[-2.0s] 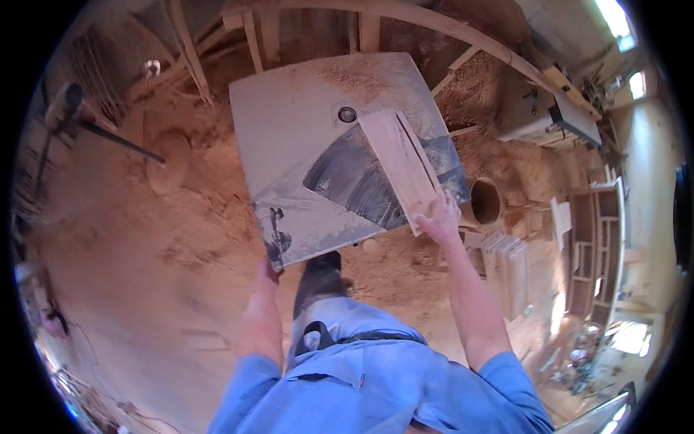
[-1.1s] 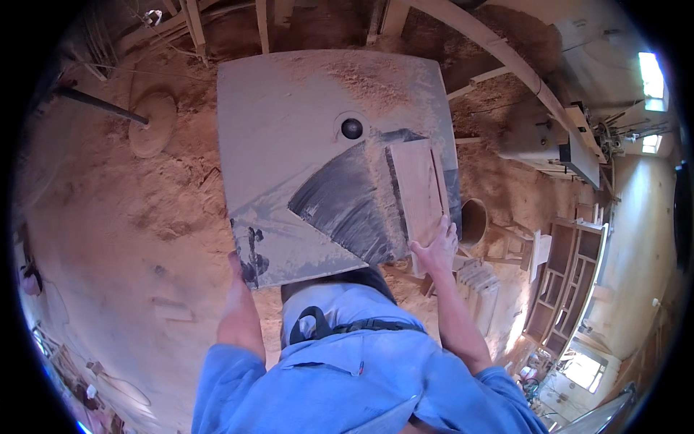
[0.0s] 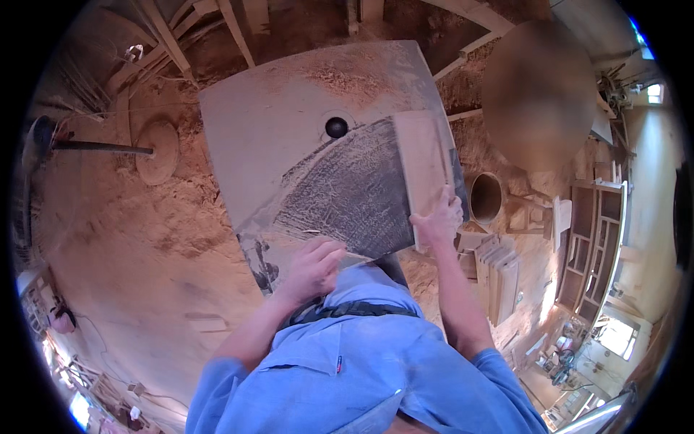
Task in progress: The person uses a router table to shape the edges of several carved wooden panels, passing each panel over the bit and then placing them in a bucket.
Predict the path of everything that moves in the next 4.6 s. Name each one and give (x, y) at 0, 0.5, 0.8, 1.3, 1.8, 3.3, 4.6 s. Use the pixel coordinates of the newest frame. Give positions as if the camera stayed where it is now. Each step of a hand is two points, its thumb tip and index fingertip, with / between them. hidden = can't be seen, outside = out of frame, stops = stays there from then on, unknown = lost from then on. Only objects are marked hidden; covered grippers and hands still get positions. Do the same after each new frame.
carved wooden panel: (426, 177) (392, 182) (392, 180) (389, 176) (385, 178) (395, 229) (340, 221)
left hand: (333, 265)/(342, 254) (405, 187)/(411, 171) (408, 174)/(413, 160) (401, 169)/(407, 155) (398, 171)/(403, 154) (380, 193)/(383, 186) (344, 251)/(346, 235)
right hand: (416, 219)/(445, 188) (400, 240)/(427, 200) (398, 240)/(425, 201) (391, 240)/(419, 197) (390, 242)/(416, 197) (401, 280)/(396, 260) (359, 253)/(354, 233)

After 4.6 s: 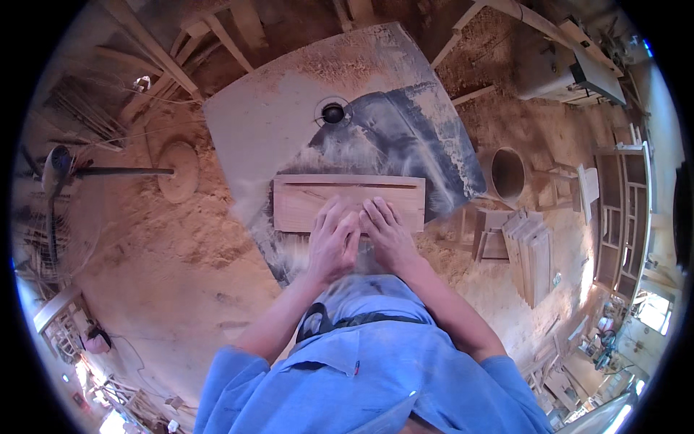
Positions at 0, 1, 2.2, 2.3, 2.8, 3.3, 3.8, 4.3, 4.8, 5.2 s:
carved wooden panel: (348, 204) (352, 208) (341, 208) (353, 209) (406, 163) (401, 149) (397, 149) (389, 154) (380, 164) (377, 169)
left hand: (354, 233)/(353, 216) (334, 214)/(329, 188) (331, 216)/(324, 190) (346, 216)/(338, 190) (419, 171)/(426, 148) (409, 143)/(413, 121) (408, 144)/(411, 123) (401, 146)/(401, 128) (391, 159)/(390, 139) (387, 164)/(387, 143)
right hand: (373, 235)/(365, 215) (367, 250)/(371, 247) (398, 256)/(403, 249) (412, 266)/(423, 248) (433, 223)/(452, 178) (421, 212)/(434, 165) (421, 216)/(432, 169) (423, 219)/(427, 172) (418, 227)/(419, 182) (415, 231)/(415, 186)

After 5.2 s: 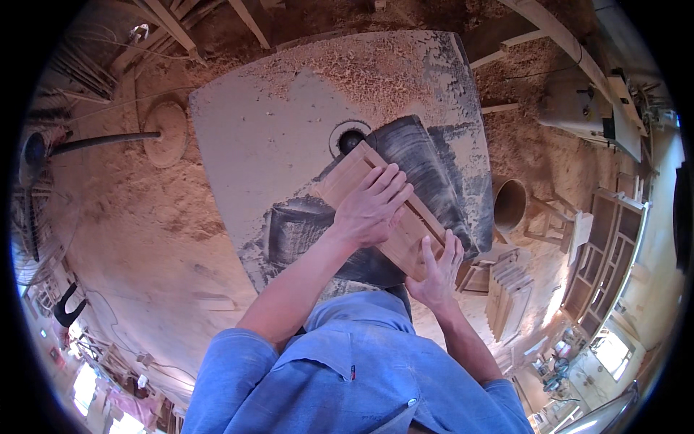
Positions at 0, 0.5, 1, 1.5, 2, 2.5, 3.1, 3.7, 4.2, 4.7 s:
carved wooden panel: (389, 207) (384, 212) (377, 217) (375, 216) (371, 205) (352, 190) (324, 179) (299, 180) (271, 193) (273, 231)
left hand: (402, 210)/(408, 185) (397, 213)/(403, 187) (376, 207)/(378, 186) (366, 200)/(368, 178) (346, 181)/(347, 157) (322, 164)/(321, 133) (296, 177)/(295, 130) (243, 210)/(252, 157) (221, 230)/(222, 185) (244, 312)/(252, 272)

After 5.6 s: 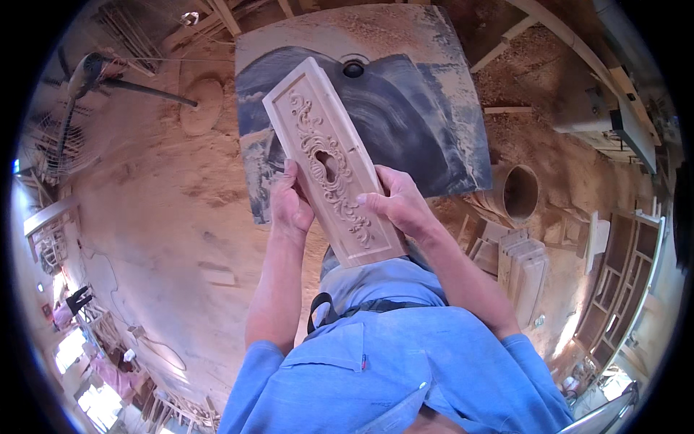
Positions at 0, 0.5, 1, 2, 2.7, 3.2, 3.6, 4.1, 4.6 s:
carved wooden panel: (331, 166) (381, 164) (407, 150) (406, 122) (391, 124) (383, 130) (377, 135) (372, 140) (372, 140)
left hand: (287, 160)/(302, 149) (342, 157)/(359, 152) (409, 160)/(415, 144) (419, 117)/(430, 106) (404, 120)/(413, 107) (391, 126)/(400, 111) (384, 129)/(391, 115) (375, 134)/(383, 119) (362, 127)/(371, 113)
right hand: (356, 201)/(353, 178) (407, 206)/(404, 182) (418, 205)/(420, 170) (401, 185)/(429, 141) (396, 189)/(416, 144) (391, 194)/(407, 147) (387, 198)/(400, 153) (382, 203)/(394, 157) (378, 201)/(391, 155)

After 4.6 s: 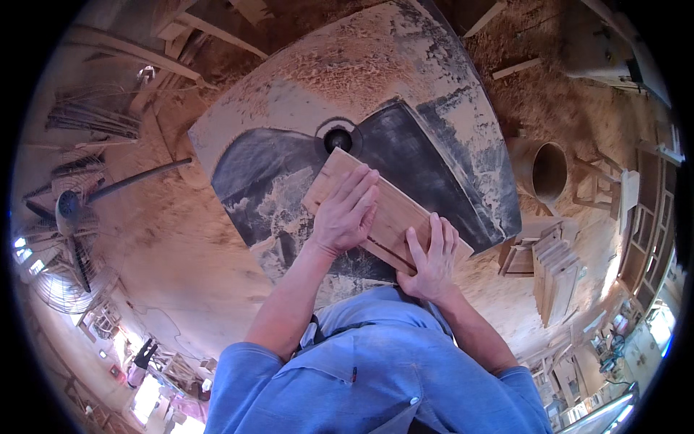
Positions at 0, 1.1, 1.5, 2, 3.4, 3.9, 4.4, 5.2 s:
carved wooden panel: (385, 214) (364, 195) (332, 183) (302, 182) (315, 244) (460, 239) (474, 252) (514, 241)
left hand: (370, 204)/(376, 187) (331, 174)/(330, 158) (293, 166)/(294, 142) (267, 180)/(258, 151) (281, 307)/(320, 262) (382, 271)/(400, 248) (396, 263)/(423, 250) (444, 236)/(455, 231)
right hand: (406, 269)/(409, 228) (395, 245)/(395, 208) (366, 227)/(359, 190) (338, 221)/(321, 184) (339, 253)/(350, 211) (468, 282)/(468, 239) (479, 289)/(482, 256) (493, 292)/(495, 262)

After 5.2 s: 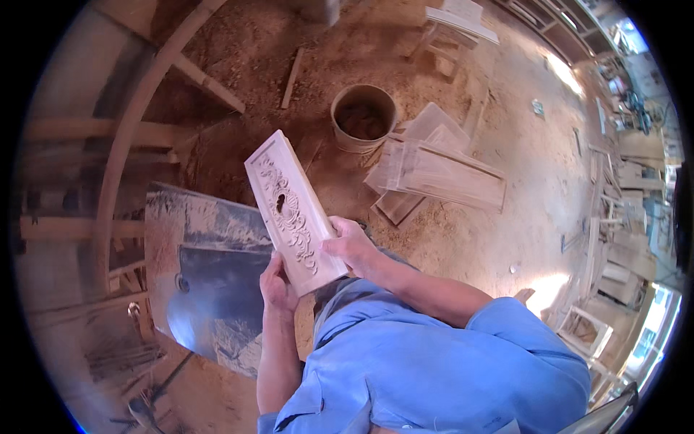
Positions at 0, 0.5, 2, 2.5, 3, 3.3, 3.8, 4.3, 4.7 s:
carved wooden panel: (292, 212) (345, 126) (368, 112) stops
carved wooden panel: (455, 178) (455, 178) (457, 178) (437, 168) (278, 258) (275, 252) (257, 230) (253, 234) (253, 241)
left hand: (271, 251)/(288, 239) (286, 214)/(273, 198) (280, 213)/(278, 206) (364, 234)/(363, 225) (297, 271)/(288, 265) (281, 258)/(270, 246) (259, 223)/(252, 208) (252, 225)/(246, 212) (253, 234)/(245, 222)
right hand: (316, 247)/(312, 229) (346, 149)/(347, 145) (462, 206)/(458, 159) (450, 194)/(438, 158) (298, 261)/(268, 241) (325, 256)/(287, 225) (310, 244)/(281, 205) (307, 250)/(279, 211) (307, 255)/(278, 220)

